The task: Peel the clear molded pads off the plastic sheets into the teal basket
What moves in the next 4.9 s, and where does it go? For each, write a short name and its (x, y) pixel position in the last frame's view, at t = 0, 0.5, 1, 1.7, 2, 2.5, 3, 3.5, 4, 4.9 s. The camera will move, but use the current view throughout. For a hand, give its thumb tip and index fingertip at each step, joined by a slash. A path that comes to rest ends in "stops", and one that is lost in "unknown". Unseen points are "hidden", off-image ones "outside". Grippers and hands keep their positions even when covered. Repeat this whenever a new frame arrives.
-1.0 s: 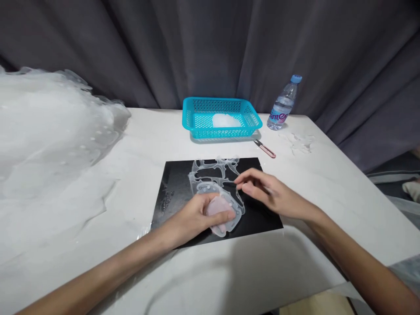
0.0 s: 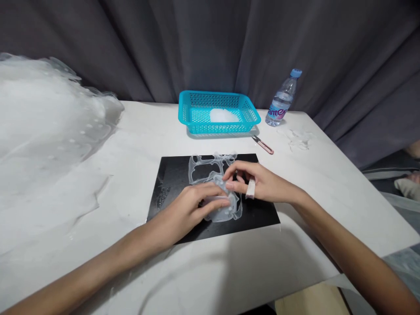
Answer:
white craft knife: (251, 188) (255, 197) (250, 206) (248, 205) (250, 197) (241, 189) (248, 214) (241, 221) (243, 225) (240, 231)
clear plastic sheet with cut-out holes: (211, 173) (213, 173) (214, 172) (214, 173) (217, 170) (213, 183) (213, 178) (213, 175) (214, 174) (213, 172)
clear molded pad: (222, 203) (221, 206) (219, 196) (222, 204) (232, 208) (229, 200) (215, 193) (216, 191) (215, 197) (223, 192)
left hand: (229, 201)/(228, 207) (230, 204)/(225, 212) (222, 217)/(228, 219) (235, 209)/(219, 212) (224, 196)/(221, 188) (231, 195)/(228, 202) (224, 190)/(225, 199) (224, 191)/(223, 198) (226, 198)/(221, 205) (233, 201)/(230, 195)
right hand: (226, 188)/(228, 183) (235, 201)/(232, 205) (233, 205)/(239, 212) (231, 201)/(235, 203) (238, 194)/(234, 200) (236, 189)/(230, 192) (222, 218)/(227, 192) (232, 196)/(227, 196) (236, 194)/(233, 204) (229, 203)/(219, 199)

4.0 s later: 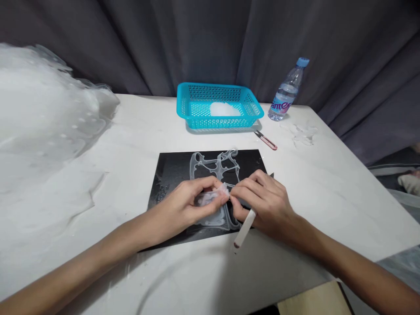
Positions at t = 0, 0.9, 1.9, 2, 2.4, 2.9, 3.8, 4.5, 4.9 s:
white craft knife: (247, 225) (243, 231) (247, 186) (243, 192) (254, 166) (251, 206) (252, 203) (248, 200) (250, 160)
clear plastic sheet with cut-out holes: (215, 171) (214, 168) (212, 169) (214, 169) (222, 166) (211, 166) stops
clear molded pad: (217, 195) (225, 190) (227, 207) (226, 208) (222, 200) (221, 182) (220, 184) (220, 184) (227, 171)
left hand: (228, 197)/(223, 204) (235, 201)/(232, 193) (227, 200)/(228, 207) (228, 208)/(231, 210) (224, 193)/(227, 196) (214, 181)/(223, 183) (215, 192)/(224, 188) (215, 191)/(222, 188) (215, 209)/(221, 189)
right hand: (238, 192)/(236, 202) (231, 202)/(221, 198) (230, 194)/(232, 197) (233, 194)/(234, 197) (246, 165)/(246, 165) (235, 187)/(234, 186) (234, 186)/(230, 184) (232, 188)/(223, 181) (237, 161)/(240, 160)

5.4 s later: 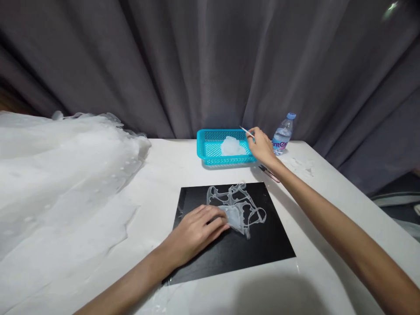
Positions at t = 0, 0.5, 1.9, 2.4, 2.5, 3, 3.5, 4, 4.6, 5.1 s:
white craft knife: (248, 133) (250, 194) (277, 221) (268, 237) (265, 237) (266, 242) (263, 247) (269, 243) (261, 258) (258, 256)
clear plastic sheet with cut-out holes: (235, 206) (236, 219) (231, 202) stops
clear molded pad: (233, 218) (226, 247) (227, 219) (228, 219) (228, 219) (228, 219) (228, 219) (228, 219) (228, 219) (222, 219)
left hand: (224, 227)/(227, 227) (222, 219)/(225, 199) (228, 269)/(234, 236) (224, 271)/(236, 239) (225, 271)/(236, 238) (226, 270)/(236, 241) (225, 268)/(236, 240) (224, 268)/(235, 239) (222, 240)/(224, 234) (224, 231)/(222, 243)
right hand: (247, 139)/(245, 138) (248, 195)/(248, 193) (264, 218)/(246, 222) (243, 238)/(238, 237) (243, 239)/(237, 238) (242, 242)/(239, 242) (242, 242)/(239, 247) (245, 241)/(246, 245) (237, 240)/(228, 230) (234, 229)/(227, 227)

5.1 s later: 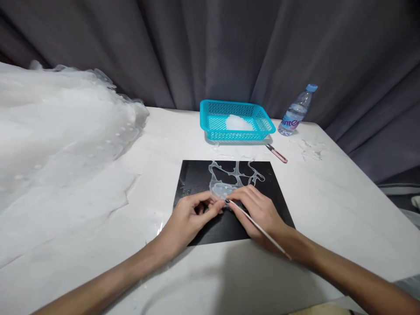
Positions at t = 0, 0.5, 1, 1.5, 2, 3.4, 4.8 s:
white craft knife: (258, 227) (298, 175) (291, 201) (243, 212) (258, 193) (258, 220) (259, 219)
clear molded pad: (223, 192) (250, 169) (217, 212) (223, 222) (218, 196) (220, 199) (230, 194)
left hand: (224, 203)/(221, 214) (217, 190)/(201, 207) (225, 205)/(225, 202) (224, 218)/(232, 222) (214, 183)/(215, 190) (222, 190)/(221, 189) (209, 187)/(223, 194)
right hand: (234, 202)/(228, 199) (265, 166)/(259, 169) (261, 179)/(241, 194) (231, 199)/(232, 205) (242, 180)/(242, 176) (240, 200)/(236, 197) (249, 193)/(238, 192)

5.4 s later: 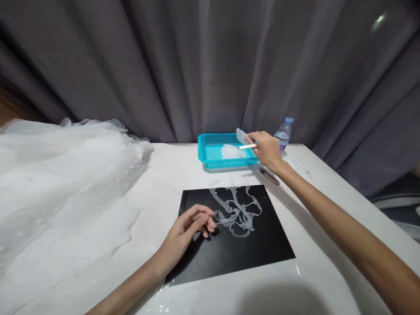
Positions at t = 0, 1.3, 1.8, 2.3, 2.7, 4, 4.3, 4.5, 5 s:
white craft knife: (249, 146) hidden (294, 175) (285, 181) (283, 185) (156, 181) (156, 180) (156, 175) (218, 162)
clear plastic sheet with cut-out holes: (236, 210) hidden (299, 171) stops
clear molded pad: (243, 136) (231, 153) stops
clear plastic sheet full of molded pads: hidden hidden hidden hidden hidden hidden hidden (134, 190) (175, 210)
left hand: (210, 213)/(214, 217) (210, 212)/(213, 217) (147, 176)/(145, 170) (72, 175)/(76, 177) (102, 181)/(97, 175) (81, 163)/(82, 151) (100, 170)/(89, 160) (103, 170)/(93, 168) unknown

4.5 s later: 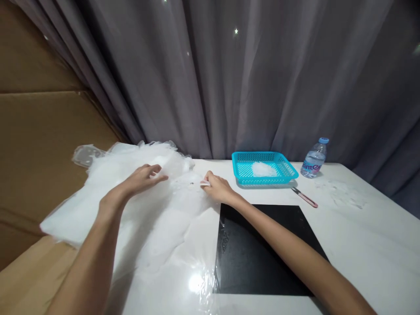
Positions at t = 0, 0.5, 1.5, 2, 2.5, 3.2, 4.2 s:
white craft knife: (203, 183) (258, 175) (300, 175) (288, 188) (283, 180) (334, 164) (261, 285)
clear plastic sheet full of molded pads: (187, 194) (223, 215) (272, 213) (271, 240) (270, 243) (285, 220) (252, 238)
right hand: (201, 187)/(204, 184) (248, 183)/(246, 184) (293, 184)/(286, 172) (283, 198)/(290, 200) (278, 183)/(278, 188) (318, 174)/(315, 180) (264, 289)/(266, 273)

